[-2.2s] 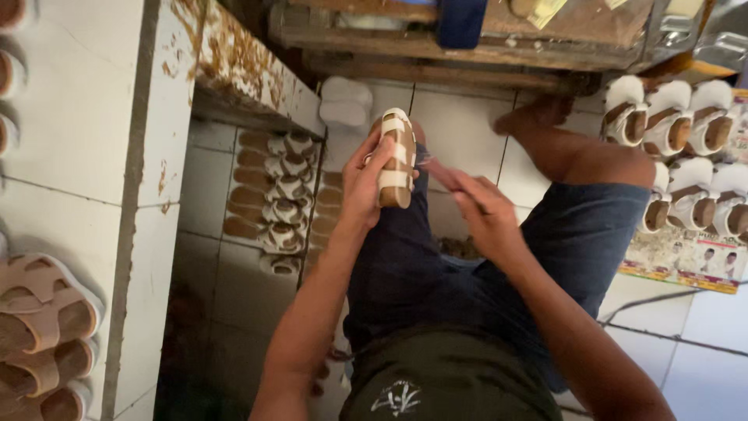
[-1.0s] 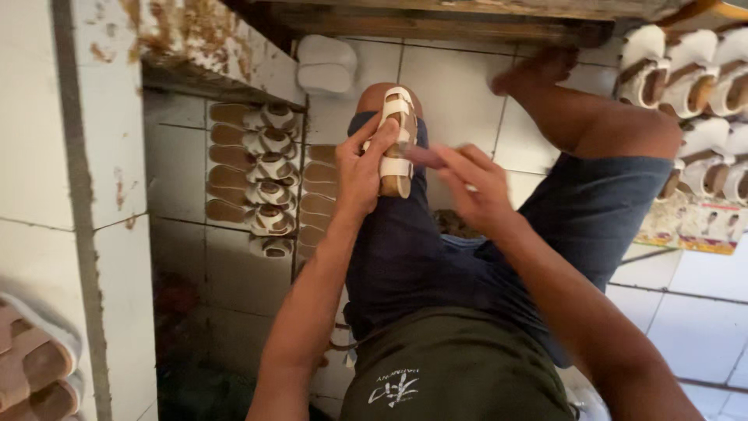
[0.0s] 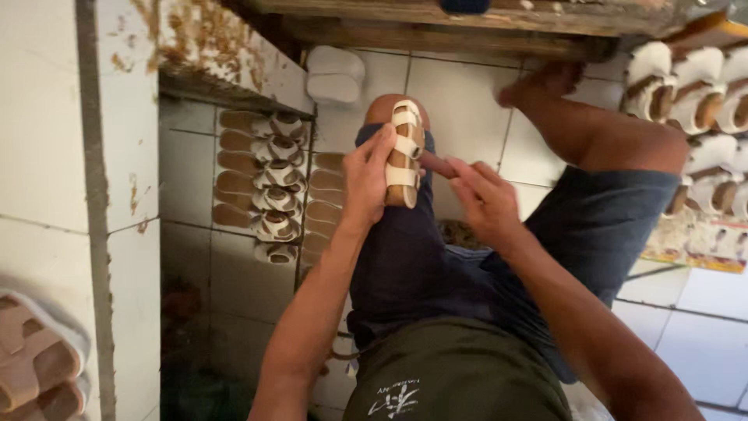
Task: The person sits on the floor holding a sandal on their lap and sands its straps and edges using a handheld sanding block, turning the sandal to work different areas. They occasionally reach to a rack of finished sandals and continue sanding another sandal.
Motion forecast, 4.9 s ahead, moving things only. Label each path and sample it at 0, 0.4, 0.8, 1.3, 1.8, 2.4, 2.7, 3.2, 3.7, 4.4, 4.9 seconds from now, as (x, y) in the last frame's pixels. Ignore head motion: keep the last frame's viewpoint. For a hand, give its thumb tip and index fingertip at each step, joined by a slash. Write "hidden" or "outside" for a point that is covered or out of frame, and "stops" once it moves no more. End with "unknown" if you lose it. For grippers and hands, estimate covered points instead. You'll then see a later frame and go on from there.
cream strappy sandal with brown insole: (404, 153) (404, 152) (399, 148) (403, 183) (402, 185) (408, 166) (406, 162) (411, 169) (407, 163) (411, 178) (412, 192)
pink hand tool with metal tip: (439, 165) (435, 163) (439, 169) (420, 160) (430, 169) (460, 163) (448, 162) (436, 174) (435, 179) (438, 177) (470, 174)
left hand: (390, 130)/(409, 133) (387, 128)/(408, 136) (383, 135)/(388, 113) (424, 194)/(427, 148) (423, 197)/(429, 155) (427, 196)/(424, 135) (425, 192)/(430, 140) (428, 196)/(432, 144) (426, 190)/(427, 131) (425, 193)/(429, 144) (433, 207)/(440, 161)
right hand: (448, 170)/(445, 147) (446, 168)/(443, 143) (451, 178)/(445, 167) (444, 180)/(440, 155) (451, 181)/(445, 156) (464, 182)/(461, 156) (458, 173)/(452, 149) (456, 178)/(453, 153) (450, 185)/(446, 162) (455, 186)/(448, 163) (465, 194)/(460, 165)

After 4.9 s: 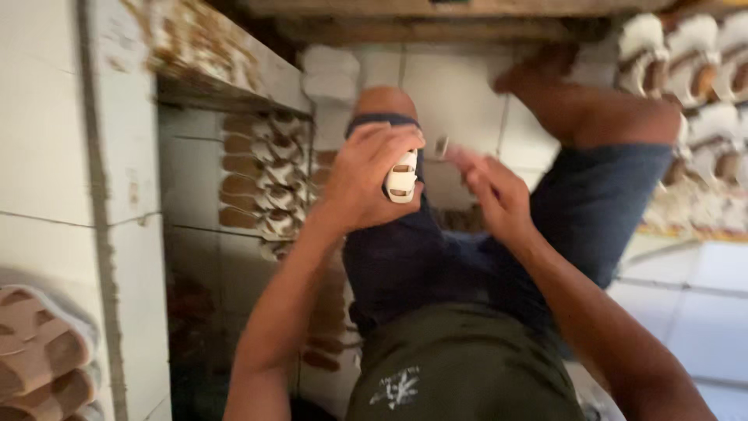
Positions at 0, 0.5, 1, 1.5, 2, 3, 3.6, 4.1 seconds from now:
cream strappy sandal with brown insole: (402, 174) (419, 150) (398, 146) (398, 141) (402, 150) (383, 138) (380, 143) (387, 147)
pink hand tool with metal tip: (462, 157) (446, 95) (454, 170) (469, 186) (439, 200) (403, 174) (429, 157) (410, 150)
left hand: (424, 189)/(426, 141) (409, 126)/(409, 105) (386, 119)/(404, 124) (383, 120)/(406, 124) (386, 127)/(413, 127) (377, 118)/(357, 100) (374, 122)/(361, 101) (376, 121)/(368, 99)
right hand: (458, 177)/(451, 148) (459, 129)/(463, 93) (464, 179)/(463, 153) (477, 181)/(476, 157) (455, 196)/(452, 175) (435, 177)/(427, 157) (434, 168)/(425, 148) (433, 158)/(423, 134)

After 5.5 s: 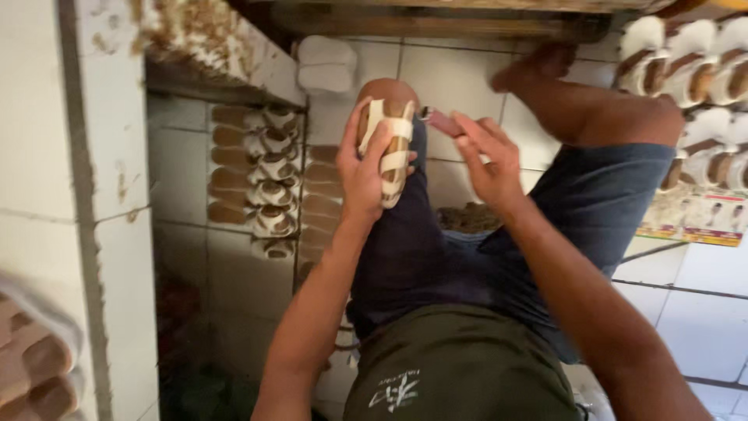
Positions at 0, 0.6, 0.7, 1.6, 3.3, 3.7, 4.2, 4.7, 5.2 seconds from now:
cream strappy sandal with brown insole: (390, 149) (418, 182) (417, 188) (280, 245) (269, 244) stops
pink hand tool with metal tip: (444, 123) (454, 133) (468, 148) (580, 152) (653, 123) (554, 146) (405, 155) (402, 165) (434, 153)
cream strappy sandal with brown insole: (733, 62) (733, 62) (733, 62) hidden (634, 45) (424, 112) (391, 133) (397, 135) (398, 138)
left hand: (384, 127)/(371, 99) (417, 154)/(415, 118) (405, 146)/(414, 121) (275, 220)/(266, 217) (436, 109)/(436, 78) (390, 107)/(419, 81) (384, 111)/(384, 97) (394, 118)/(393, 101) (392, 118)/(392, 102)
right hand: (450, 138)/(447, 113) (469, 157)/(453, 166) (468, 180)/(458, 187) (566, 158)/(558, 150) (643, 116)/(666, 92) (556, 169)/(539, 146) (432, 177)/(426, 149) (441, 175)/(430, 152) (451, 166)/(438, 143)

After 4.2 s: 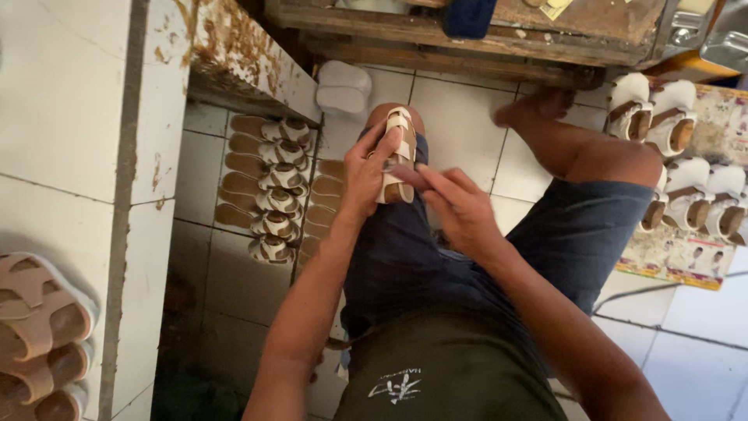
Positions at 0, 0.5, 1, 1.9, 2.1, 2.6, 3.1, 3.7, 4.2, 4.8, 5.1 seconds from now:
pink hand tool with metal tip: (410, 175) (406, 184) (437, 176) (441, 189) (417, 180) (420, 158) (438, 174) (419, 135) (502, 148) (456, 161) (443, 173)
cream strappy sandal with brown insole: (399, 154) (403, 156) (403, 159) (404, 159) (407, 158) (406, 162) (404, 162) (406, 158) (392, 169) (400, 178) (403, 178)
left hand: (394, 134)/(395, 121) (402, 141)/(403, 126) (401, 141)/(402, 126) (409, 140)/(404, 124) (410, 143)/(406, 128) (398, 139)/(402, 131) (398, 140)/(402, 131) (394, 137)/(403, 132) (405, 178)/(397, 123) (419, 190)/(423, 143) (419, 191)/(425, 146)
right hand: (433, 197)/(429, 171) (441, 196)/(433, 175) (451, 190)/(441, 167) (451, 196)/(447, 174) (442, 198)/(438, 174) (440, 179)/(438, 156) (444, 178)/(441, 156) (440, 166)/(439, 143) (500, 172)/(497, 151) (460, 178)/(457, 153) (451, 183)/(447, 159)

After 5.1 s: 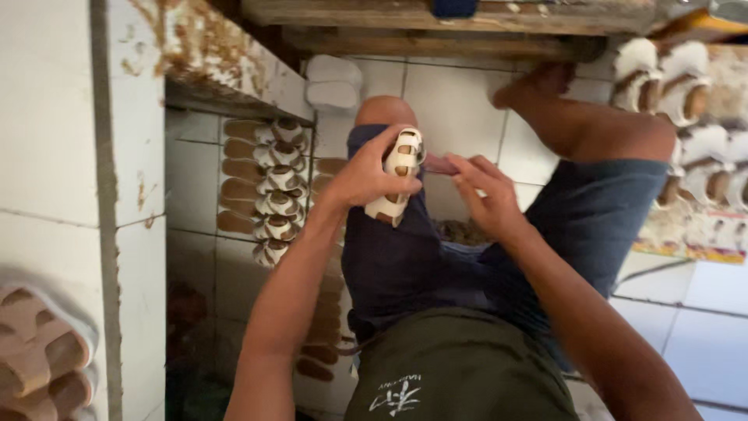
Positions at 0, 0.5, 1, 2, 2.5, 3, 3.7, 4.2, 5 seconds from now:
pink hand tool with metal tip: (441, 165) (442, 159) (453, 138) (413, 153) (442, 148) (454, 152) (452, 170) (460, 116) (460, 183)
cream strappy sandal with brown insole: (399, 174) (394, 174) (397, 133) (404, 140) (403, 152) (405, 164) (406, 154) (430, 163) (391, 171)
left hand: (417, 185)/(420, 137) (410, 184)/(416, 136) (416, 171)/(408, 104) (417, 173)/(417, 113) (419, 175)/(416, 114) (416, 186)/(417, 129) (425, 179)/(425, 123) (398, 134)/(400, 115) (377, 146)/(400, 135)
right hand: (450, 174)/(444, 149) (448, 170)/(443, 146) (463, 159)/(458, 133) (440, 167)/(436, 143) (454, 156)/(447, 130) (457, 162)/(453, 138) (459, 177)/(453, 155) (468, 146)/(473, 112) (472, 200)/(473, 166)

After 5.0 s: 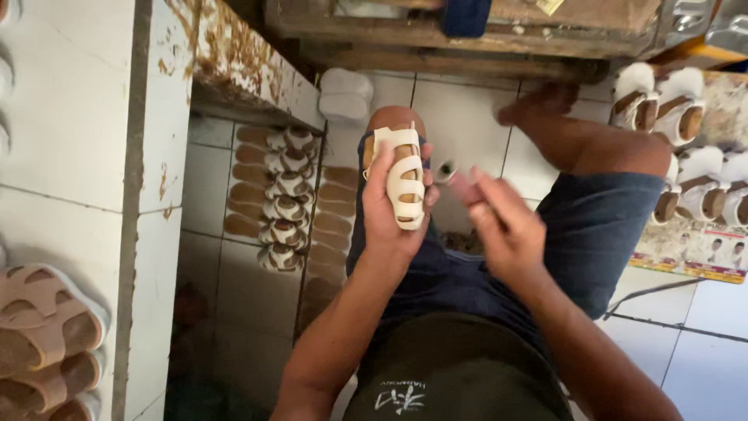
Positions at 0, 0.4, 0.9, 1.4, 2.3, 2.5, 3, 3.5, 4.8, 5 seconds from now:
pink hand tool with metal tip: (465, 188) (489, 194) (446, 220) (460, 219) (436, 176) (399, 186) (414, 186) (433, 168) (440, 147) (438, 150)
cream strappy sandal with brown insole: (400, 175) (406, 165) (418, 164) (419, 167) (388, 153) (394, 152) (396, 153) (399, 161) stops
left hand: (387, 151)/(409, 141) (394, 138)/(409, 132) (406, 135)/(420, 125) (409, 137)/(429, 130) (381, 131)/(366, 112) (387, 129)/(372, 110) (387, 130)/(373, 110) (395, 139)/(383, 115) stops
right hand: (477, 206)/(479, 173) (487, 205)/(486, 181) (476, 211)/(477, 191) (473, 216)/(470, 198) (446, 186)/(437, 163) (439, 192)/(430, 172) (436, 195)/(427, 172) (442, 178)/(432, 153) (452, 164)/(448, 140) (451, 161)/(445, 138)

